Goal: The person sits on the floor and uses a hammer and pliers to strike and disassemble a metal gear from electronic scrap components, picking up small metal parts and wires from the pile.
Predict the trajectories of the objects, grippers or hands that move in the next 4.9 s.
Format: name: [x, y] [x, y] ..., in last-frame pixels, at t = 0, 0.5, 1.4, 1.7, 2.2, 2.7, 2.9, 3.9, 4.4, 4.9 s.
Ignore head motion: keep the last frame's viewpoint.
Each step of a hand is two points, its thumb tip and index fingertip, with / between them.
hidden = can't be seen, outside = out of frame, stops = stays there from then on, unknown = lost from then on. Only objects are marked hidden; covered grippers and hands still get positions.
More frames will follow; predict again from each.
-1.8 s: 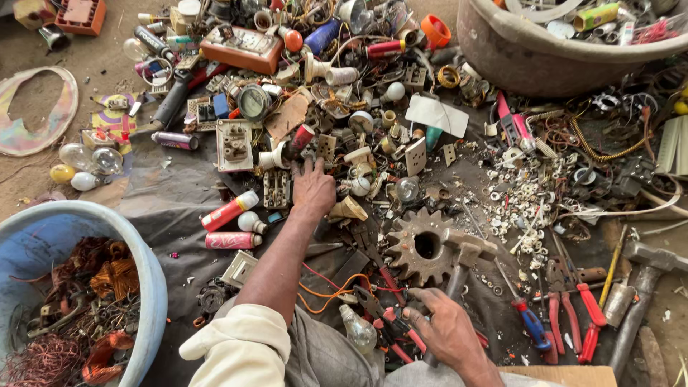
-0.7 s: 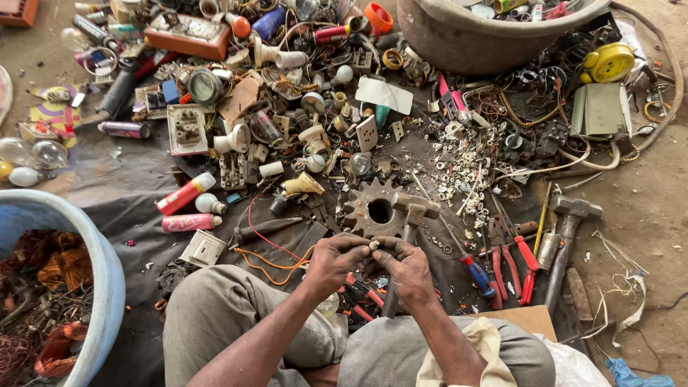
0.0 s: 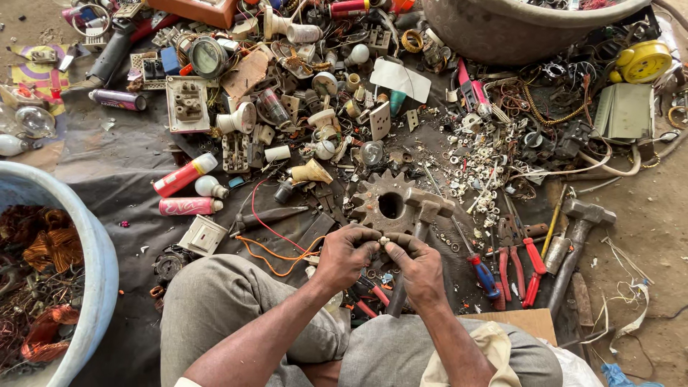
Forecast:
small hammer with dark handle: [419, 232] [419, 232] [420, 239] [421, 244] [401, 237] [413, 239] [403, 235] [401, 236] [409, 236] [419, 247]
small metal and plastic component: [384, 241] [383, 241] [372, 214] [371, 215] [371, 214] hidden hidden hidden hidden [378, 209]
left hand: [376, 245]/[378, 237] [378, 246]/[379, 237] [369, 220]/[368, 214] [368, 219]/[365, 213] [368, 219]/[367, 213] [370, 219]/[368, 213] [369, 218]/[368, 212] [366, 218]/[365, 208] [373, 221]/[368, 205] [375, 217]/[375, 206]
right hand: [389, 246]/[384, 237] [390, 246]/[382, 238] [406, 241]/[417, 240] [415, 241]/[409, 246] [393, 255]/[412, 232] [400, 254]/[417, 231] [397, 257]/[413, 237] [395, 254]/[413, 233] [399, 251]/[405, 239] [411, 244]/[419, 244]

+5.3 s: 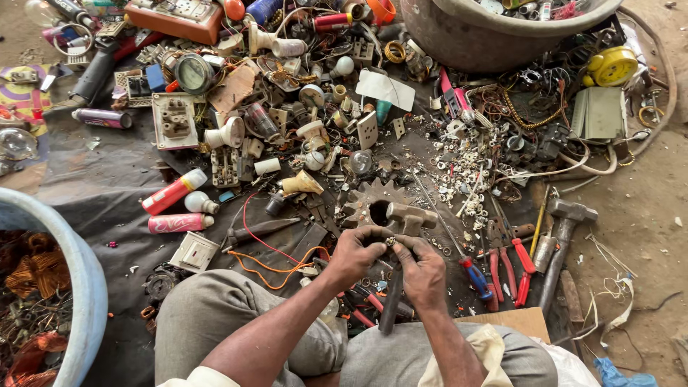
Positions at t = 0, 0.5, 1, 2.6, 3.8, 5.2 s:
left hand: [387, 246]/[393, 236] [388, 248]/[396, 234] [390, 243]/[394, 237] [457, 46]/[449, 42] [384, 250]/[386, 241] [382, 245]/[386, 235]
right hand: [398, 246]/[397, 238] [398, 244]/[396, 238] [399, 244]/[395, 240] [406, 247]/[405, 242] [399, 241]/[393, 232] [398, 239]/[384, 244]

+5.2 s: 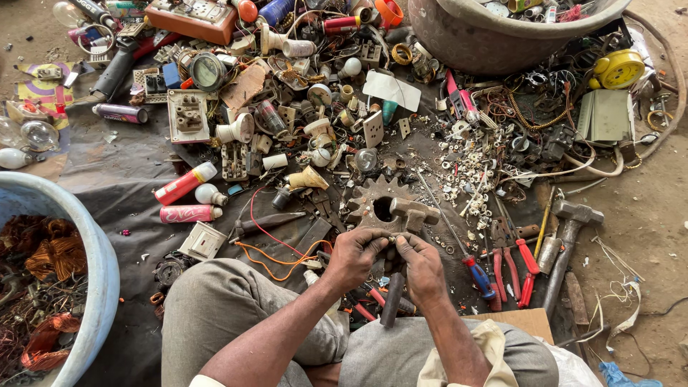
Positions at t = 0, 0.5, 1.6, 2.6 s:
small metal and plastic component: [391, 240] [392, 239] [358, 199] [343, 199]
red and black handled pliers: [364, 297] [364, 297] [364, 297] [387, 270]
left hand: [385, 242]/[389, 233] [384, 241]/[388, 235] [353, 206]/[352, 195] [335, 199]/[344, 188]
right hand: [401, 237]/[387, 242] [400, 238]/[386, 245] [377, 257]/[376, 247] [377, 292]/[376, 282]

